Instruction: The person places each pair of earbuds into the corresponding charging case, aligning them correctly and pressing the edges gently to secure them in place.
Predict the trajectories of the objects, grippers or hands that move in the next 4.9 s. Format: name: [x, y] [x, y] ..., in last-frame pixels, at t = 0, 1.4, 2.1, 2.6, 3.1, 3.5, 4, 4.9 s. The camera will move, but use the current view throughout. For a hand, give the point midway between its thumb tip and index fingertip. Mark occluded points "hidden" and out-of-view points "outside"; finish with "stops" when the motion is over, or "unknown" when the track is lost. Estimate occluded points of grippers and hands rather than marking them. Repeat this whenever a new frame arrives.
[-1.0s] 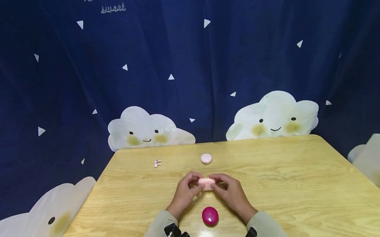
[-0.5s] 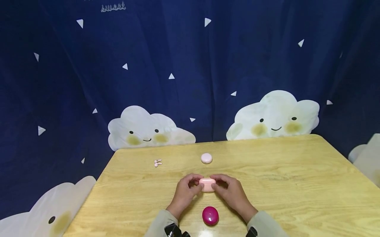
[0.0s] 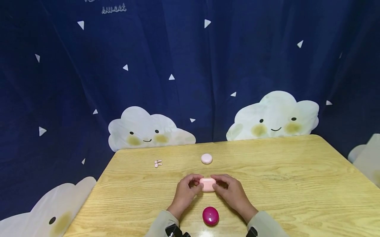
left hand: [204, 181] [205, 181] [203, 179] [202, 179] [202, 180] [198, 176] [196, 163] [196, 154]
right hand: [213, 181] [214, 181] [218, 179] [218, 178] [218, 178] [220, 175] [222, 161] [221, 153]

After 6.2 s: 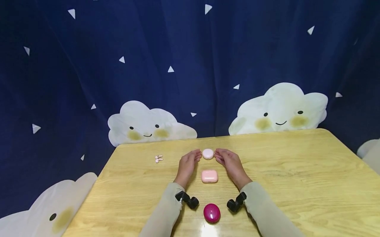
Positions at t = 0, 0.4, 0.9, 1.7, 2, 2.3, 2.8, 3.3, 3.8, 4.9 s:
left hand: [198, 151] [200, 151] [199, 152] [200, 151] [203, 152] [206, 154] stops
right hand: [220, 150] [219, 150] [218, 152] [216, 152] [216, 152] [215, 153] [214, 154] [212, 156] [212, 156] [213, 153]

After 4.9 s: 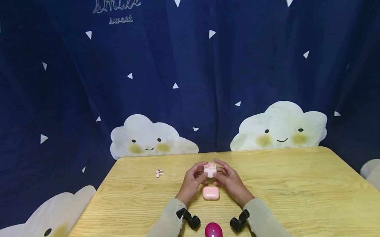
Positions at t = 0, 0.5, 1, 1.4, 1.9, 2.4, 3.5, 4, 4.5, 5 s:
pale pink earbud: [159, 175] [159, 175] [159, 175] [159, 175] [159, 175] [159, 175] [155, 176] [155, 166] [172, 161] [195, 165]
left hand: [209, 168] [209, 168] [195, 163] [165, 164] [157, 173] [160, 175] [158, 175] [156, 166] [175, 160] [195, 162]

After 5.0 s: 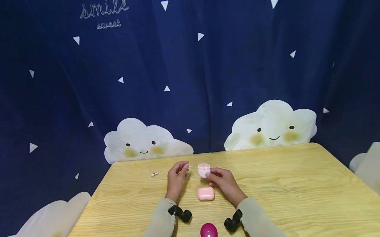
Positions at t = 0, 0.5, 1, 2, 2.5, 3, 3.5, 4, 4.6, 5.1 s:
pale pink earbud: [189, 167] [189, 165] [193, 166] [198, 170] [198, 170] [198, 170] [198, 171] [198, 171] [198, 172] [201, 169]
left hand: [189, 164] [190, 164] [193, 165] [198, 168] [198, 169] [198, 169] [198, 168] [196, 167] [197, 167] [200, 170]

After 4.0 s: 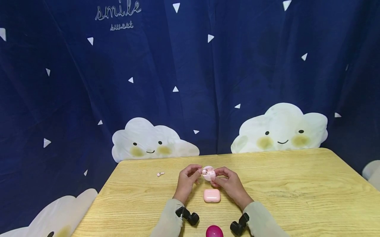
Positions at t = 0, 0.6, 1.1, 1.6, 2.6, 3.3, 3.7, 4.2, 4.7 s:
pale pink earbud: [160, 174] [160, 174] [160, 174] [160, 174] hidden [160, 174] [160, 174] [158, 172] [173, 168]
left hand: [203, 168] [203, 169] [206, 172] [208, 174] [165, 163] [162, 174] [162, 175] [162, 171] [177, 166]

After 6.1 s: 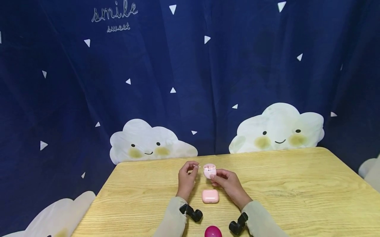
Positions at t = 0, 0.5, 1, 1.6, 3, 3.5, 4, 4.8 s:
pale pink earbud: [197, 166] [193, 161] [206, 162] [210, 167] [212, 168] [213, 168] [214, 168] hidden
left hand: [199, 165] [195, 161] [208, 162] [212, 166] [213, 168] [205, 163] [207, 172] [208, 172]

